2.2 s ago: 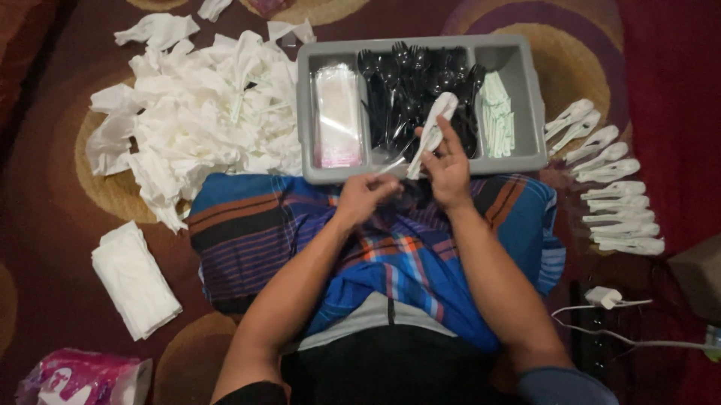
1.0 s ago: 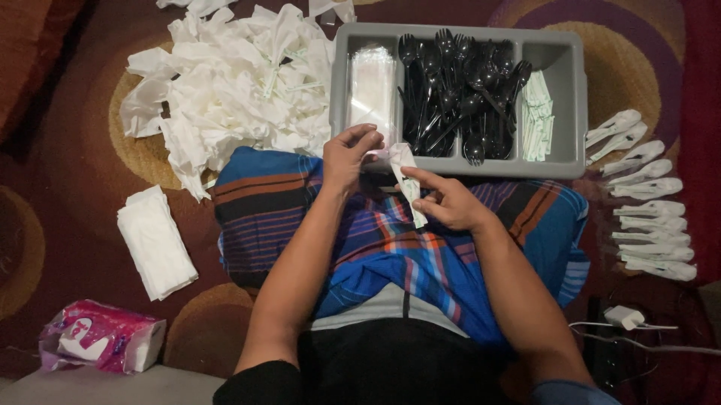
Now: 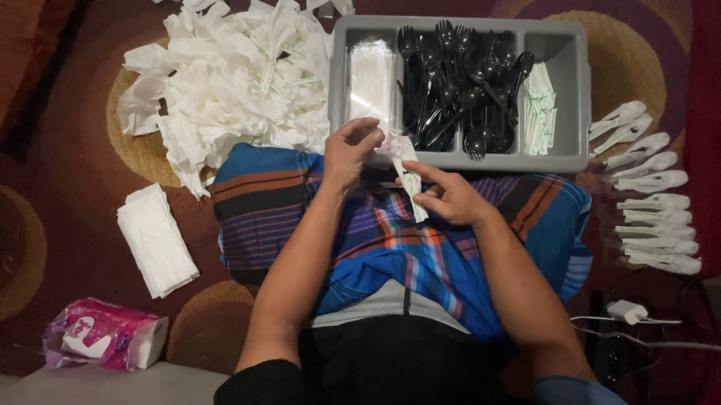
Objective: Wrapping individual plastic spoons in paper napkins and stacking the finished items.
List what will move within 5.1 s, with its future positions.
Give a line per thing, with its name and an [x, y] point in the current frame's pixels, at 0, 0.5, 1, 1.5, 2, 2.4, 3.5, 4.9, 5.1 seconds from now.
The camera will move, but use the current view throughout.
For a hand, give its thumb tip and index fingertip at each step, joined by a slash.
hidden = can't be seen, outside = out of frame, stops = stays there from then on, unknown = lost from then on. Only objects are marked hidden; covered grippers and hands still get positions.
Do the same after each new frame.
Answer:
napkin-wrapped spork bundle: [409, 178] [404, 182] [407, 179] [408, 179] [410, 176] [409, 180] [407, 159] [386, 135] [384, 133]
clear plastic sleeve: [370, 133] [367, 134] [370, 135] [372, 137] [375, 140] [378, 144] [398, 139] [379, 129] [382, 132]
left hand: [384, 134]/[374, 122] [383, 134]/[371, 119] [392, 143]/[380, 124] [394, 148]/[386, 130] [395, 155]/[389, 137] [392, 167]/[391, 143] [411, 171]/[403, 148] [397, 142]/[382, 129] [404, 152]/[390, 139]
right hand: [416, 193]/[403, 162] [415, 202]/[402, 171] [417, 197]/[403, 169] [418, 196]/[404, 167] [420, 195]/[421, 157] [420, 200]/[428, 138] [420, 177]/[449, 121] [418, 167]/[418, 166] [419, 167]/[419, 167]

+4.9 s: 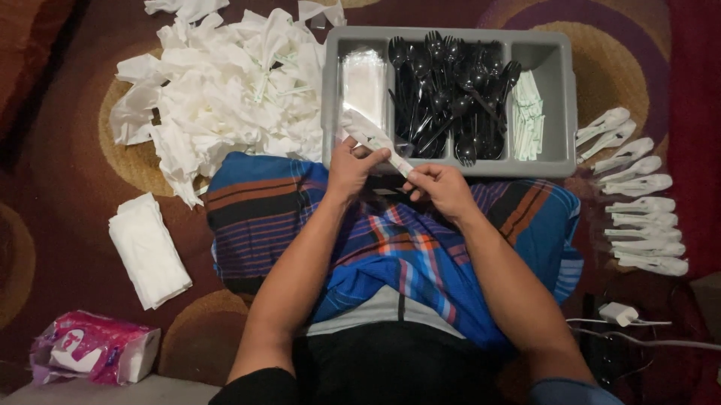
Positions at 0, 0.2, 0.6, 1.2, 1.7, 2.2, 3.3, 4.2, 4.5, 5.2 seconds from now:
napkin-wrapped spork bundle: [379, 145] [377, 143] [377, 142] [374, 136] [376, 136] [384, 141] [442, 144] [720, 216] [687, 241] [691, 240]
clear plastic sleeve: [372, 139] [375, 142] [379, 145] [377, 139] [379, 142] [387, 150] [439, 149] [711, 217] [679, 241] [685, 241]
left hand: [390, 152]/[375, 139] [397, 161]/[382, 149] [410, 171]/[397, 159] [413, 174]/[397, 166] [407, 179]/[398, 174] [405, 188]/[397, 181] [414, 198]/[409, 187] [427, 223]/[422, 215] [434, 224]/[426, 218] [442, 223]/[435, 216]
right hand: [411, 176]/[410, 175] [411, 176]/[411, 175] [411, 175]/[411, 174] [409, 179]/[412, 163] [405, 184]/[409, 174] [434, 167]/[427, 157] [424, 164]/[433, 154] [696, 211]/[699, 218] [667, 240]/[686, 251] [652, 238]/[677, 240]

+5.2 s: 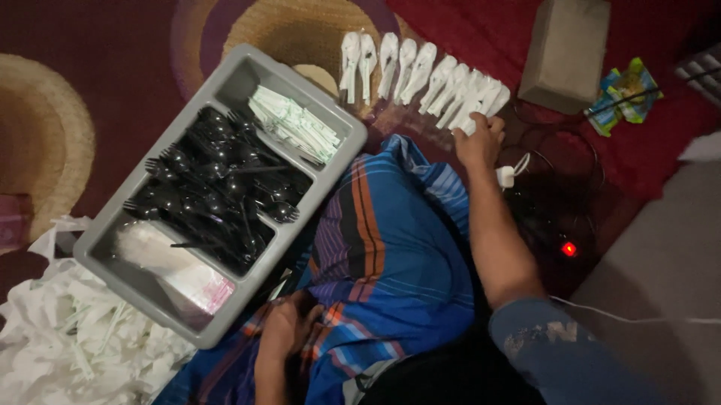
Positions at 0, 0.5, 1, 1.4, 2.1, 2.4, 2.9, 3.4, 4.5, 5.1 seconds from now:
napkin-wrapped spork bundle: [478, 106] [438, 212] stops
clear plastic sleeve: [475, 109] [435, 216] stops
black plastic spork: hidden hidden hidden hidden [209, 257] [207, 274] [166, 341] [187, 335] [176, 361] [169, 389]
white paper napkin: hidden hidden hidden hidden hidden hidden hidden hidden [160, 386] [174, 365]
left hand: [319, 309]/[312, 305] [315, 311]/[306, 298] [277, 306]/[267, 298] [269, 350]/[258, 342] [245, 374]/[236, 365] [220, 378]/[218, 371] outside outside [123, 398]/[120, 400] [153, 385]/[145, 387]
right hand: [457, 131]/[471, 114] [391, 156]/[394, 134] [293, 296]/[284, 284] [268, 247]/[259, 242] [251, 222]/[248, 217] [256, 228]/[254, 225] [236, 295]/[212, 276] [238, 284]/[224, 278] [228, 342]/[214, 322] [216, 355]/[214, 345]

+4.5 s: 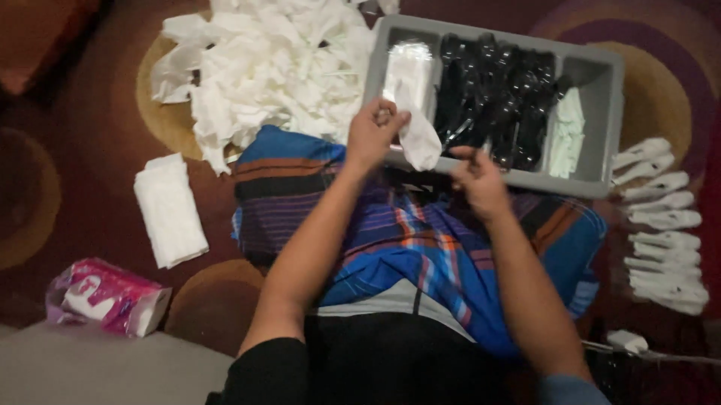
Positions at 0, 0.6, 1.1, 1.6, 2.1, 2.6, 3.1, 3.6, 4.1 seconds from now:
black plastic spork: [481, 141] [476, 148] [484, 146] [484, 144] [487, 148] [448, 157] [479, 150] [480, 147] [487, 151]
white paper napkin: [418, 137] [434, 140] [427, 151] [441, 154] [434, 149] [427, 160] [455, 132] [447, 151] [448, 158]
left hand: [404, 115]/[395, 113] [420, 131]/[411, 127] [410, 143]/[409, 119] [427, 141]/[422, 135] [401, 116]/[405, 123] [420, 128]/[421, 126] [443, 164]/[435, 160] [427, 145]/[428, 142] [435, 194]/[425, 180]
right hand: [450, 172]/[456, 152] [451, 167]/[452, 162] [461, 177]/[465, 163] [454, 170]/[463, 162] [460, 175]/[465, 160] [437, 183]/[442, 174] [456, 167]/[461, 165] [464, 166]/[468, 164] [467, 168]/[471, 164]

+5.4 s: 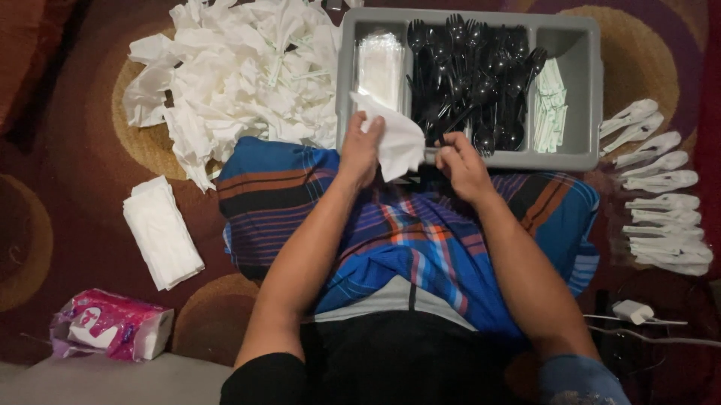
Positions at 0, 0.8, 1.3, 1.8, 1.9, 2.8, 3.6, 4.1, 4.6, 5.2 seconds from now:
black plastic spork: [447, 137] [394, 139] [395, 141] [393, 139] [392, 139] [409, 154] [408, 152] [411, 148] [404, 143] [398, 145]
left hand: [378, 116]/[375, 115] [384, 123]/[362, 107] [388, 126]/[369, 110] [382, 124]/[368, 108] [380, 124]/[366, 105] [392, 142]/[406, 135] [411, 147]/[370, 95] [408, 146]/[382, 103] [369, 112]/[366, 104] [364, 109]/[363, 110]
right hand: [444, 147]/[436, 143] [409, 166]/[412, 154] [402, 165]/[408, 143] [402, 163]/[406, 151] [403, 163]/[407, 149] [416, 160]/[418, 146] [414, 161]/[417, 148] [418, 156]/[425, 145] [416, 157]/[427, 147] [412, 162]/[425, 148]

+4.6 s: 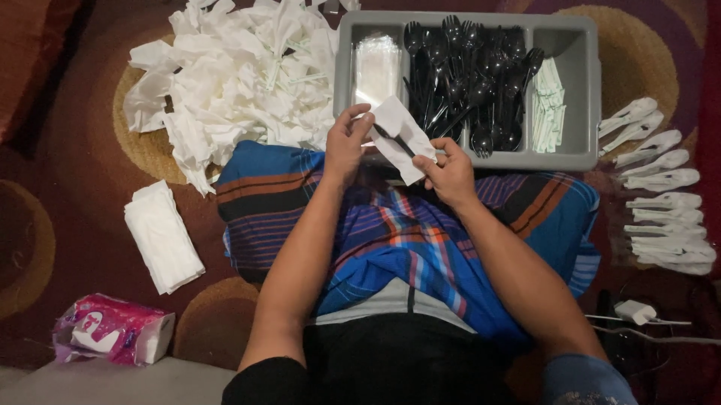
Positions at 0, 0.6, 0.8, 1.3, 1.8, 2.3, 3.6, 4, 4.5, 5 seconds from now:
black plastic spork: [403, 145] [398, 147] [396, 145] [400, 149] [400, 151] [416, 185] [423, 182] stops
white paper napkin: [402, 137] [399, 142] [398, 142] [397, 141] [398, 143] [411, 169] [422, 165] [413, 167] [413, 160] [414, 156]
left hand: [368, 115]/[365, 107] [363, 111]/[362, 112] [363, 113]/[361, 111] [381, 138]/[371, 112] [386, 143]/[380, 121] [401, 167]/[401, 132] [413, 156]/[412, 151] [404, 150]/[405, 146] [410, 151]/[403, 142] [410, 155]/[416, 148]
right hand: [415, 159]/[427, 148] [412, 163]/[424, 150] [413, 163]/[425, 150] [412, 163]/[424, 150] [409, 165]/[419, 153] [429, 149]/[421, 146] [421, 159]/[432, 138] [423, 157]/[419, 146] [421, 162]/[423, 149] [417, 161]/[418, 148]

